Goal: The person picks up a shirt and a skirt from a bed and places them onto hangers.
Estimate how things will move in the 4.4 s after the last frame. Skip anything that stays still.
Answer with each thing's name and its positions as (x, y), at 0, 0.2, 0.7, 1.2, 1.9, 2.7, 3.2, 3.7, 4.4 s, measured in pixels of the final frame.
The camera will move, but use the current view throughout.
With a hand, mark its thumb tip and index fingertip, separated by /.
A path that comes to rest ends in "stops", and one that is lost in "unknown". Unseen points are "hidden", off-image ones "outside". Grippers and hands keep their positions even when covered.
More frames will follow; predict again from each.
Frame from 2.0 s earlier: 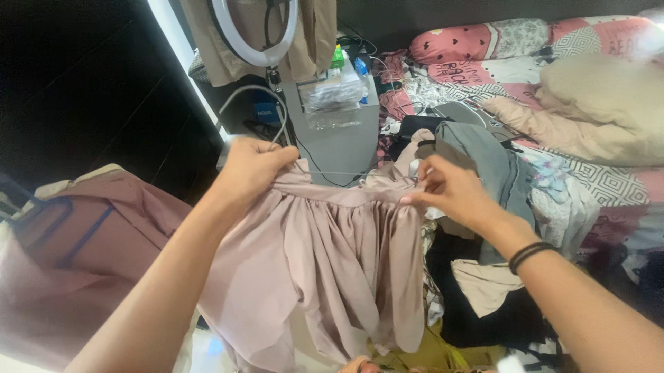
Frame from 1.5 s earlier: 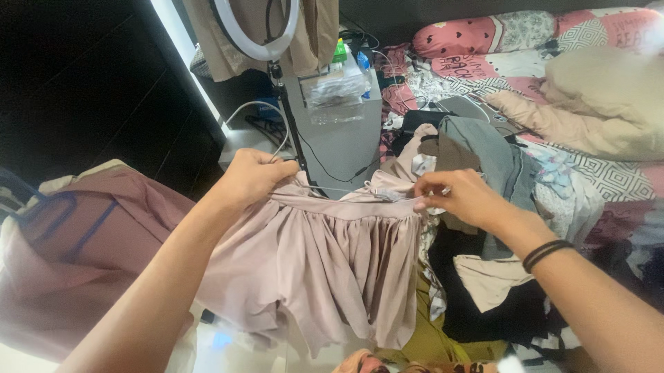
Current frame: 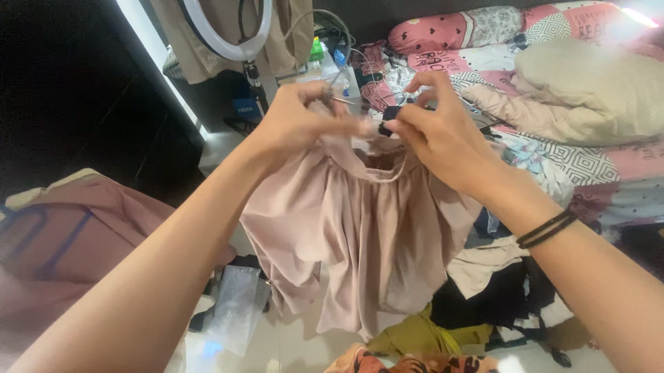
dusty pink pleated blouse: (358, 228) (379, 215) (398, 221) (376, 213) (320, 204) (314, 197) (310, 208) (306, 214) (321, 246)
thin silver wire hanger: (340, 98) (358, 86) (393, 75) (364, 57) (338, 66) (288, 81) (276, 63) (278, 56) (279, 94)
left hand: (363, 128)/(352, 108) (299, 166)/(269, 79) (248, 163)/(246, 135) (316, 101)/(315, 111) (290, 84)/(284, 100) (247, 90)/(239, 109) (228, 74)/(212, 100) (241, 70)/(230, 101) (232, 101)/(218, 128)
right hand: (393, 130)/(407, 125) (436, 96)/(447, 102) (431, 100)/(462, 122) (461, 97)/(455, 77) (423, 115)/(422, 109) (411, 131)/(433, 100) (441, 94)/(438, 104) (400, 122)/(403, 97) (402, 178)/(383, 189)

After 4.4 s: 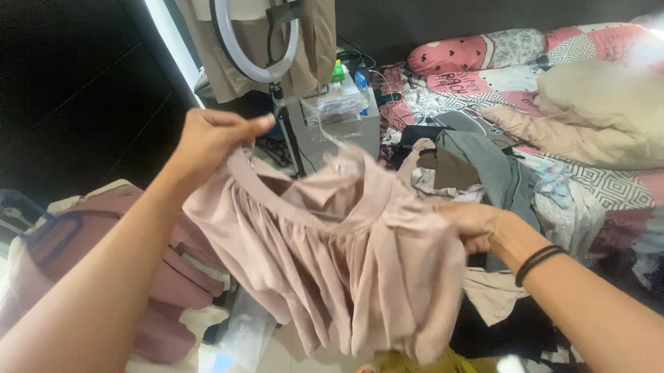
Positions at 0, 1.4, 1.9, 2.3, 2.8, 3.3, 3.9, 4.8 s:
dusty pink pleated blouse: (337, 264) (298, 211) (309, 227) (327, 242) (374, 251) (396, 228) (340, 289) (228, 292)
thin silver wire hanger: (306, 119) (299, 72) (281, 66) (308, 75) (372, 108) (412, 74) (320, 150) (219, 191)
left hand: (264, 125)/(249, 148) (257, 84)/(241, 102) (244, 82)/(232, 99) (266, 98)/(253, 113) (284, 203)/(216, 181) (228, 160)/(244, 148) (146, 262)/(159, 242) (143, 228)/(160, 253)
right hand: (417, 202)/(399, 211) (390, 179)/(394, 152) (409, 162)/(393, 125) (374, 130)/(378, 132) (347, 110)/(349, 123) (413, 61)/(402, 79) (308, 152)/(308, 159) (295, 176)/(302, 168)

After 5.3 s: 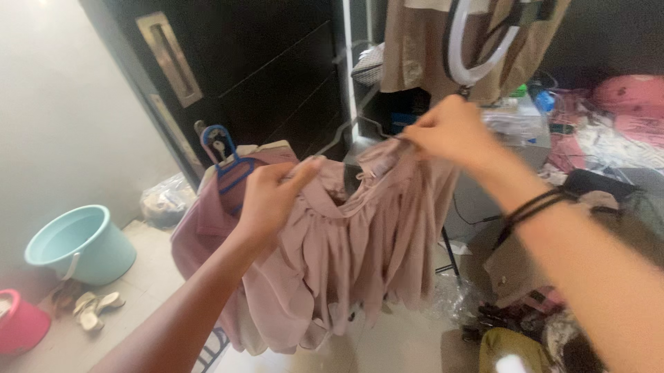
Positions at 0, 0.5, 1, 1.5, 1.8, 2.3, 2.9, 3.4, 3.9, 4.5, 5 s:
dusty pink pleated blouse: (342, 249) (365, 243) (364, 257) (337, 253) (302, 232) (279, 233) (294, 238) (290, 240) (290, 240) (292, 241) (288, 246)
thin silver wire hanger: (358, 126) (347, 104) (381, 115) (333, 115) (274, 103) (260, 115) (247, 169) (239, 182) (244, 190) (241, 197) (238, 200)
left hand: (314, 164)/(304, 191) (301, 143)/(302, 164) (273, 177)/(279, 160) (266, 168)/(257, 174) (209, 163)/(209, 175) (196, 173)/(200, 178) (213, 212)/(217, 215) (220, 217)/(221, 228) (224, 226)/(228, 247) (222, 232)/(226, 249) (221, 255)/(213, 264)
right hand: (409, 132)/(412, 136) (393, 132)/(396, 113) (413, 140)/(410, 141) (363, 136)/(361, 135) (390, 144)/(391, 129) (364, 142)/(362, 100) (327, 167)/(336, 175) (304, 169)/(317, 178) (305, 179)/(316, 188) (304, 180)/(315, 189) (297, 180)/(308, 181)

